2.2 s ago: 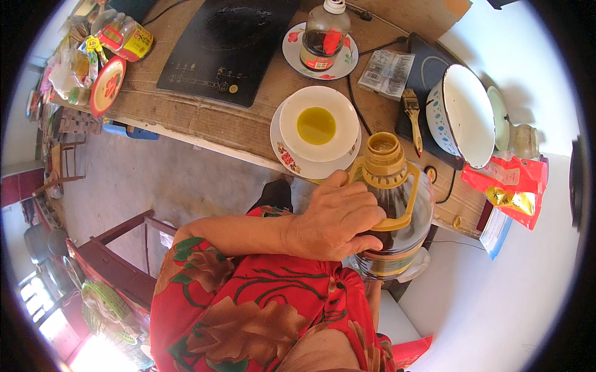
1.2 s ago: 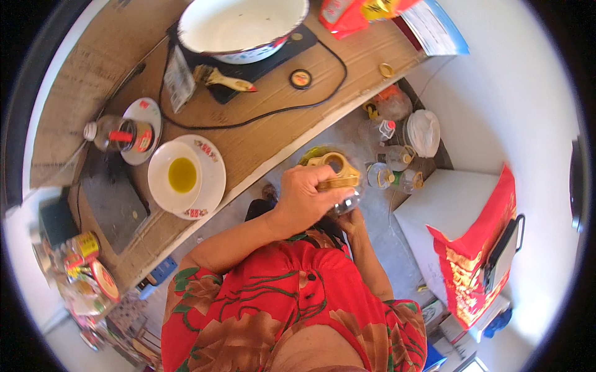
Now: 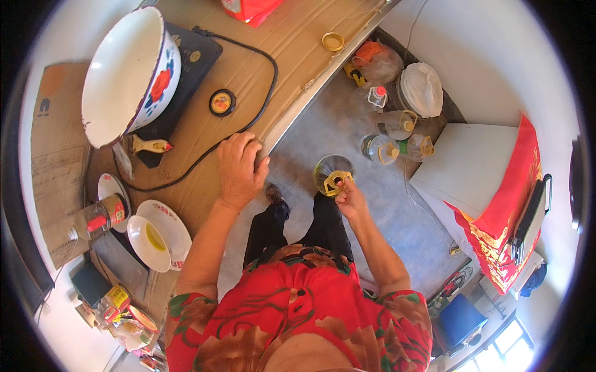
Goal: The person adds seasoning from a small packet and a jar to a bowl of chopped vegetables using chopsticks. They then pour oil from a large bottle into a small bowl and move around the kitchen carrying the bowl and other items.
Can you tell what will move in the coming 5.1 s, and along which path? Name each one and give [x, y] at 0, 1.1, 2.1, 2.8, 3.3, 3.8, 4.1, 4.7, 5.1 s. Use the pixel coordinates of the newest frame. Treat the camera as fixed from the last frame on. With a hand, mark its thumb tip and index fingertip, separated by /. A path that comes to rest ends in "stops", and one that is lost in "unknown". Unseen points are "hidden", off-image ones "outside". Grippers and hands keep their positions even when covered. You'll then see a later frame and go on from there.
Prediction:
large oil bottle with yellow handle: [333, 176] [348, 124] hidden [348, 127] stops
black jar lid with orange label: [222, 102] [222, 102] [225, 103] [372, 132] [355, 128] [368, 121] [345, 90] [243, 86] [243, 86]
yellow plastic bottle cap: [332, 41] [332, 41] [332, 41] [332, 41] [332, 41] [332, 41] [332, 41] [332, 41] [354, 36]
left hand: [266, 161]/[261, 152] [267, 175]/[259, 161] [282, 168]/[273, 147] [268, 175]/[262, 157] [261, 179]/[254, 165] [264, 178]/[257, 165] [271, 175]/[265, 157] [272, 171]/[266, 153] [272, 170]/[267, 153]
right hand: [346, 179]/[346, 179] [364, 133]/[364, 132] [229, 118]/[223, 93] [366, 136]/[376, 126] [354, 135]/[359, 122] [362, 124]/[372, 112] [332, 104]/[352, 75] [322, 58]/[319, 29] [355, 48]/[359, 32]

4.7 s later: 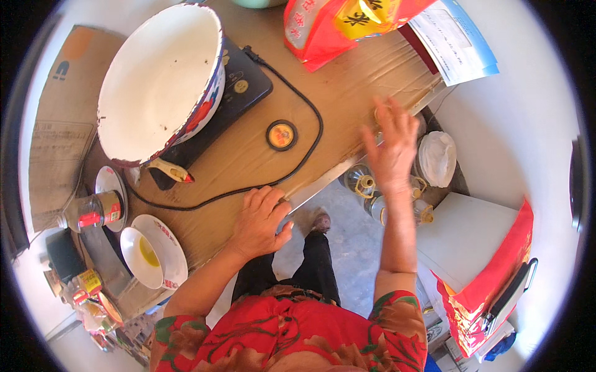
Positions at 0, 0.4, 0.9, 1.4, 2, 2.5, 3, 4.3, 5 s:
yellow plastic bottle cap: [380, 115] [411, 122] [384, 188] [367, 183] [365, 182] [369, 183] [364, 184] [362, 193] [362, 193]
left hand: [287, 226]/[287, 209] [288, 224]/[288, 208] [275, 226]/[272, 211] [271, 229]/[265, 218] [276, 232]/[273, 220] [284, 228]/[284, 213] [289, 226]/[289, 209] [295, 226]/[289, 208] [303, 221]/[297, 203]
right hand: [371, 130]/[379, 100] [404, 129]/[413, 113] [381, 187]/[386, 188] [362, 189]/[371, 180] [366, 188]/[370, 180] [364, 183]/[376, 182] [368, 194]/[371, 180] [361, 206]/[365, 195] [352, 243]/[353, 236]

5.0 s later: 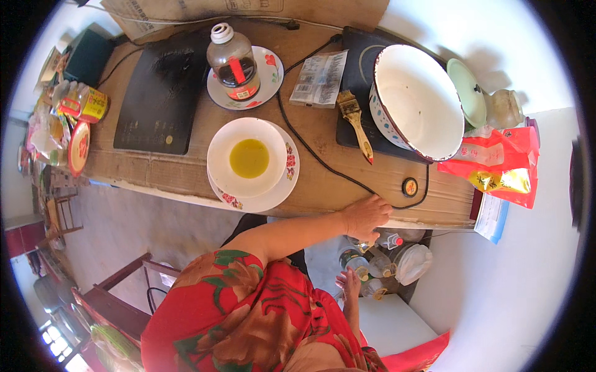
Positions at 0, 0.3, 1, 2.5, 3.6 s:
printed plastic seasoning packet: [319, 79] [319, 79] [319, 79] [323, 79] [339, 121]
left hand: [376, 236]/[382, 223] [381, 240]/[382, 228] [258, 226]/[260, 219] [244, 185]/[245, 169] [232, 186]/[234, 167]
right hand: [349, 271]/[348, 267] [357, 269]/[354, 266] [355, 250]/[350, 247] [326, 97]/[323, 101] [354, 160]/[346, 158]

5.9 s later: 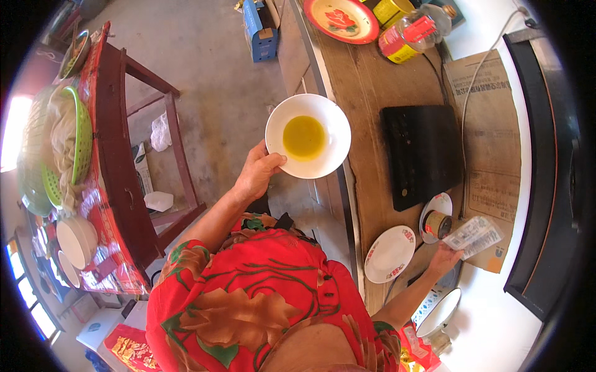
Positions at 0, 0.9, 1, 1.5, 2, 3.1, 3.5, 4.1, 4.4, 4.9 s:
small white bowl of oil: [307, 136] [368, 72] stops
printed plastic seasoning packet: [472, 237] [467, 230] [468, 228] [470, 226] [470, 230] [345, 132] [436, 102] [345, 96] [291, 68] [241, 54]
dark sauce bottle with red handle: [440, 225] [440, 225] [440, 225] [440, 225] [440, 225] [353, 119] [318, 140] [311, 145] [266, 127] [237, 116]
left hand: [283, 157]/[288, 140] [344, 83]/[347, 83] [347, 83]/[350, 82] [353, 87]/[349, 90] [330, 126]/[331, 123] [342, 132]/[345, 114] [345, 164]/[341, 116] [335, 174]/[339, 117] [296, 155]/[272, 95] [249, 118]/[238, 83]
right hand: [464, 252]/[465, 238] [459, 253]/[462, 239] [459, 250]/[462, 238] [462, 255]/[465, 233] [467, 252]/[471, 238] [389, 150]/[378, 144] [442, 141]/[437, 132] [357, 143]/[353, 127] [399, 114]/[392, 106] [420, 58]/[422, 54]

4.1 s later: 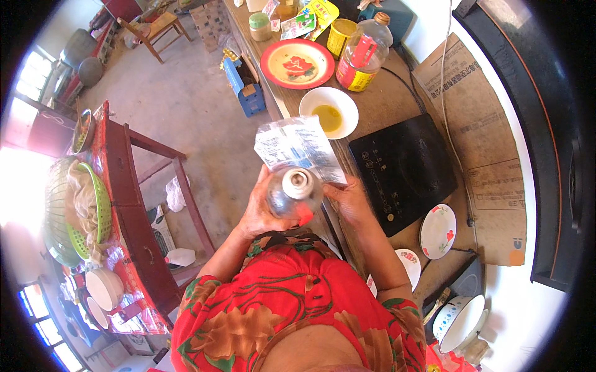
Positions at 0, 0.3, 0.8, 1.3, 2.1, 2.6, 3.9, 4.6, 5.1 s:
small white bowl of oil: [329, 113] [329, 113] [329, 113] [324, 109] [306, 104] [283, 106] [191, 70] [174, 39] [137, 34]
printed plastic seasoning packet: [298, 149] [245, 138] [211, 130] [205, 112] [197, 101] [192, 110] [153, 110] [126, 83] [117, 79]
dark sauce bottle with red handle: [294, 193] [249, 187] [226, 177] [220, 161] [218, 143] [212, 153] [193, 141] [147, 108] [144, 100]
left hand: [295, 221]/[294, 171] [262, 211]/[238, 164] [226, 184]/[215, 156] [216, 160]/[209, 137] [215, 143]/[203, 124] [213, 150]/[196, 130] [168, 136]/[156, 122] [138, 89]/[131, 90] [128, 79]/[122, 81]
right hand: [322, 186]/[318, 172] [358, 148]/[352, 141] [375, 80]/[378, 75] [355, 111]/[356, 114] [341, 106]/[336, 107] [320, 108]/[315, 109] [248, 69]/[248, 72] [206, 39]/[208, 43] [162, 27]/[164, 31]

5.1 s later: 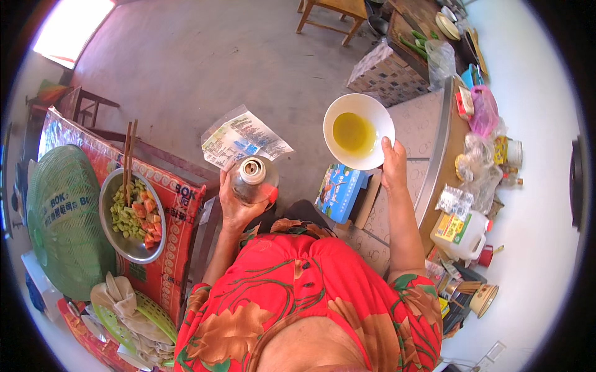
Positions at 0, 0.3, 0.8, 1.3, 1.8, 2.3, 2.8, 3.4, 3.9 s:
small white bowl of oil: [359, 131] [335, 93] [320, 45] [294, 1] outside outside outside outside outside
printed plastic seasoning packet: [244, 141] [229, 117] [210, 71] [196, 29] outside outside outside outside outside
dark sauce bottle with red handle: [255, 180] [243, 152] [232, 96] [213, 43] [202, 4] outside outside outside outside
left hand: [268, 191]/[251, 167] [255, 162]/[237, 141] [248, 100]/[223, 93] [224, 42]/[200, 43] [212, 3]/[190, 4] outside outside outside outside
right hand: [384, 137]/[376, 135] [361, 93]/[354, 96] [343, 39]/[340, 47] outside outside outside outside outside outside

